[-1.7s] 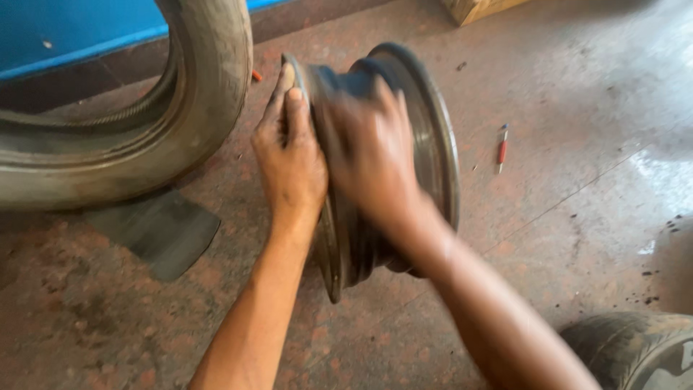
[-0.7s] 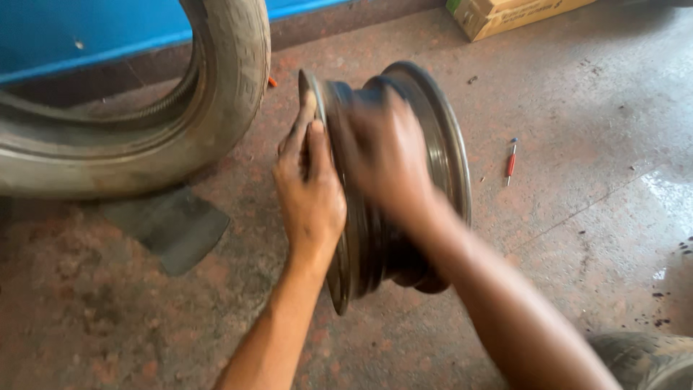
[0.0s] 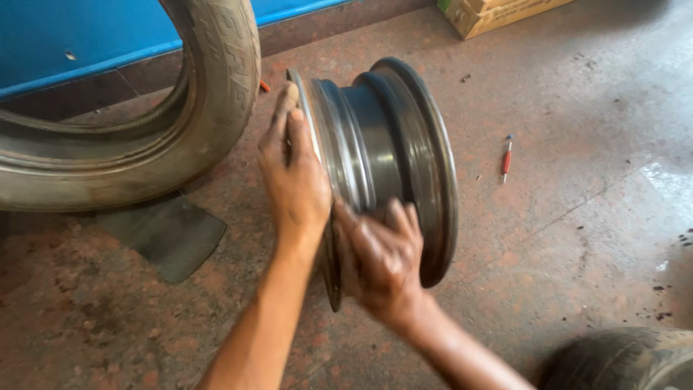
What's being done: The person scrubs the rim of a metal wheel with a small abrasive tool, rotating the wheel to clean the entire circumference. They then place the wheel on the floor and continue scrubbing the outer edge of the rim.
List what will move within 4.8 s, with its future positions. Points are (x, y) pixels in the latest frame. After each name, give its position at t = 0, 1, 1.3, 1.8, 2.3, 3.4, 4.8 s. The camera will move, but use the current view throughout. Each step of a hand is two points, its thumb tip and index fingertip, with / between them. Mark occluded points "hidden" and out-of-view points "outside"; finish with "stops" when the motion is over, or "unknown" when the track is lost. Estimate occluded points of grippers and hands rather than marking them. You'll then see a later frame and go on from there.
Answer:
dark steel wheel rim: (374, 173) (381, 216) (366, 232) (369, 212) (385, 156) (471, 251) (575, 174)
folded brown sandpaper: (346, 233) (656, 343) outside (526, 289) (450, 189) (617, 313) outside
Apollo tire with white lettering: (623, 363) outside outside (673, 316) outside stops
left hand: (294, 113)/(292, 89) (465, 266)/(484, 177) (440, 277)/(412, 203) (409, 244)/(375, 206) (451, 204)/(415, 203) (556, 330)/(521, 339) (536, 315)/(524, 280)
right hand: (341, 197)/(336, 174) (680, 383)/outside outside/(684, 373) (544, 284)/(533, 286) (470, 191)/(457, 182) (631, 321)/(609, 300) outside

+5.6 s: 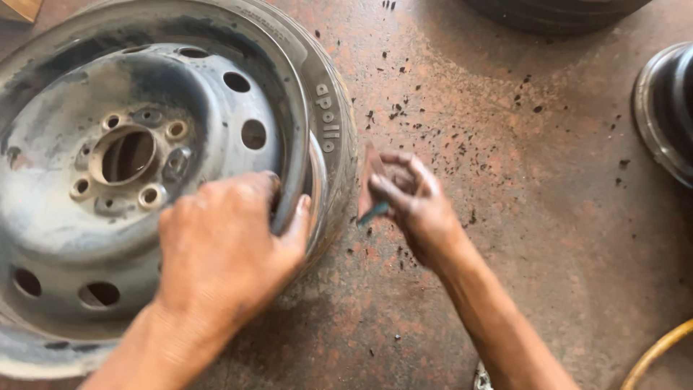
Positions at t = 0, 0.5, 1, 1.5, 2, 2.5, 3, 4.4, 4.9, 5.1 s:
dark steel wheel rim: (135, 179) (165, 158) (173, 138) (179, 120) (194, 134) (240, 144) (217, 141) (218, 121) (208, 126) (213, 129)
folded brown sandpaper: (369, 190) (328, 227) (348, 189) (350, 197) (352, 206) (385, 188) (367, 210) (371, 145) (372, 201) (373, 117)
left hand: (303, 196)/(267, 206) (332, 142)/(302, 89) (345, 152)/(315, 97) (339, 171)/(313, 94) (317, 216)/(332, 127) (341, 228)/(363, 132) (319, 253)/(356, 158) (355, 197)/(348, 117) (354, 205)/(346, 123) (352, 212)/(347, 131)
right hand: (377, 174)/(372, 160) (329, 201)/(335, 201) (331, 172)/(338, 165) (320, 118)/(324, 113) (348, 187)/(351, 184) (374, 177)/(375, 178) (352, 174)/(356, 173) (355, 150)/(356, 157) (356, 172)/(361, 171) (347, 130)/(350, 124)

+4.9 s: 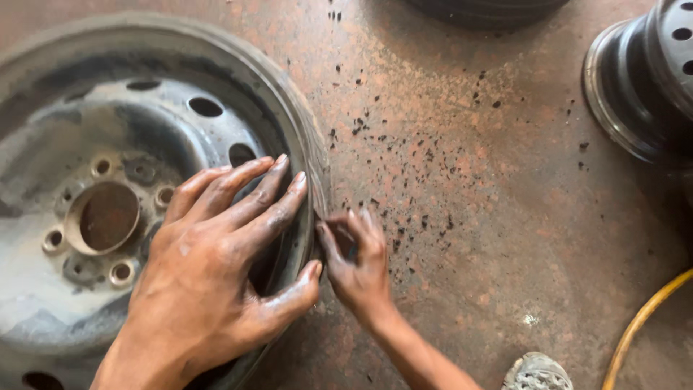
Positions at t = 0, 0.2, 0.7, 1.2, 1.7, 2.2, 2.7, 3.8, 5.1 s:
dark steel wheel rim: (114, 217) (124, 218) (123, 218) (115, 221) (116, 237) (98, 227) (104, 234) (124, 216) (109, 220)
folded brown sandpaper: (340, 238) (331, 146) (336, 192) (341, 212) (326, 178) (335, 233) (323, 174) (329, 144) (347, 201)
left hand: (312, 275)/(293, 180) (312, 281)/(296, 188) (310, 283)/(293, 186) (312, 289)/(295, 189) (309, 285)/(291, 188) (310, 289)/(291, 189) (312, 287)/(293, 189) (315, 287)/(299, 186) (315, 281)/(295, 178)
right hand: (319, 210)/(324, 207) (305, 163)/(307, 155) (309, 185)/(316, 184) (317, 200)/(326, 202) (307, 188)/(313, 169) (311, 209)/(321, 205) (313, 184)/(316, 177) (310, 166)/(311, 164) (316, 192)/(324, 191)

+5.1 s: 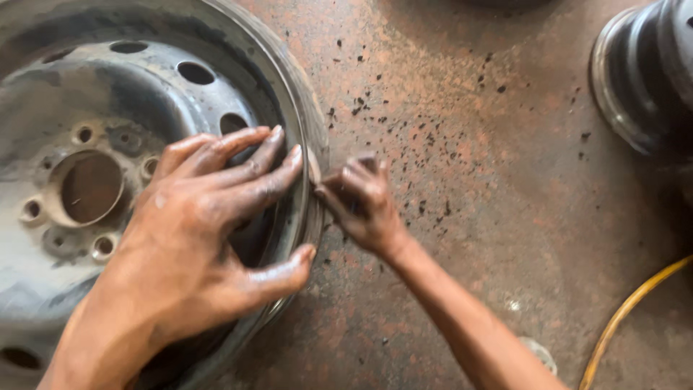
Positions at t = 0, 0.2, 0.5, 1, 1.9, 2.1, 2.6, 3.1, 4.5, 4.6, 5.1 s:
dark steel wheel rim: (103, 186) (110, 182) (98, 194) (93, 200) (85, 231) (94, 222) (97, 209) (92, 181) (102, 174) (105, 174) (90, 168)
folded brown sandpaper: (344, 184) (331, 124) (334, 208) (329, 187) (332, 229) (336, 231) (344, 298) (292, 260) (343, 158) (335, 120) (340, 216)
left hand: (306, 259)/(291, 156) (304, 259)/(293, 157) (308, 257)/(296, 156) (306, 257)/(293, 154) (312, 272)/(299, 162) (312, 256)/(300, 156) (299, 287)/(272, 191) (100, 388)/(49, 357) (299, 257)/(294, 118) stops
right hand: (313, 173)/(322, 173) (309, 138)/(317, 138) (318, 212)/(327, 211) (319, 167)/(324, 162) (323, 222)/(333, 203) (327, 219)/(331, 208) (335, 268)/(341, 270) (317, 251)/(290, 235) (328, 160)/(336, 153) (331, 140)/(332, 137) (325, 182)/(330, 161)

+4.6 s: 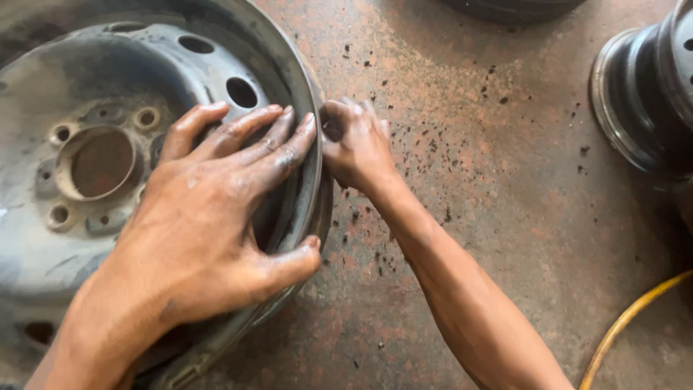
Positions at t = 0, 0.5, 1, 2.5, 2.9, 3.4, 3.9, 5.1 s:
dark steel wheel rim: (114, 173) (97, 168) (95, 162) (122, 153) (112, 160) (98, 172) (95, 164) (113, 178)
folded brown sandpaper: (331, 128) (337, 221) (332, 144) (344, 123) (340, 145) (339, 145) (340, 191) (338, 158)
right hand: (328, 148)/(328, 144) (323, 187)/(328, 167) (315, 156)/(324, 142) (322, 135)/(325, 135) (322, 147)/(323, 146) (320, 146)/(319, 141) (323, 169)/(328, 163) (325, 164)/(329, 167)

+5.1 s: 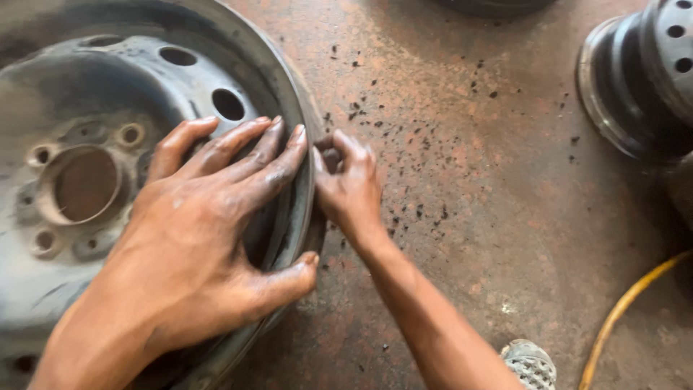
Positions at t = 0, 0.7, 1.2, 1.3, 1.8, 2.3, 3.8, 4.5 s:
dark steel wheel rim: (103, 186) (108, 191) (111, 181) (104, 176) (103, 184) (78, 184) (98, 155) (93, 169)
folded brown sandpaper: (329, 159) (336, 152) (334, 152) (340, 208) (347, 249) (361, 176) (341, 149) (340, 176)
left hand: (301, 269)/(286, 136) (303, 275)/(289, 134) (309, 280)/(293, 145) (308, 274)/(292, 140) (309, 254)/(292, 124) (129, 384)/(71, 355) (323, 225)/(285, 117) (317, 243)/(298, 138)
right hand: (316, 166)/(320, 168) (314, 157)/(311, 152) (312, 152)/(314, 150) (316, 185)/(317, 183) (339, 236)/(333, 229) (382, 131)/(345, 110) (321, 141)/(327, 142) (320, 165)/(323, 158)

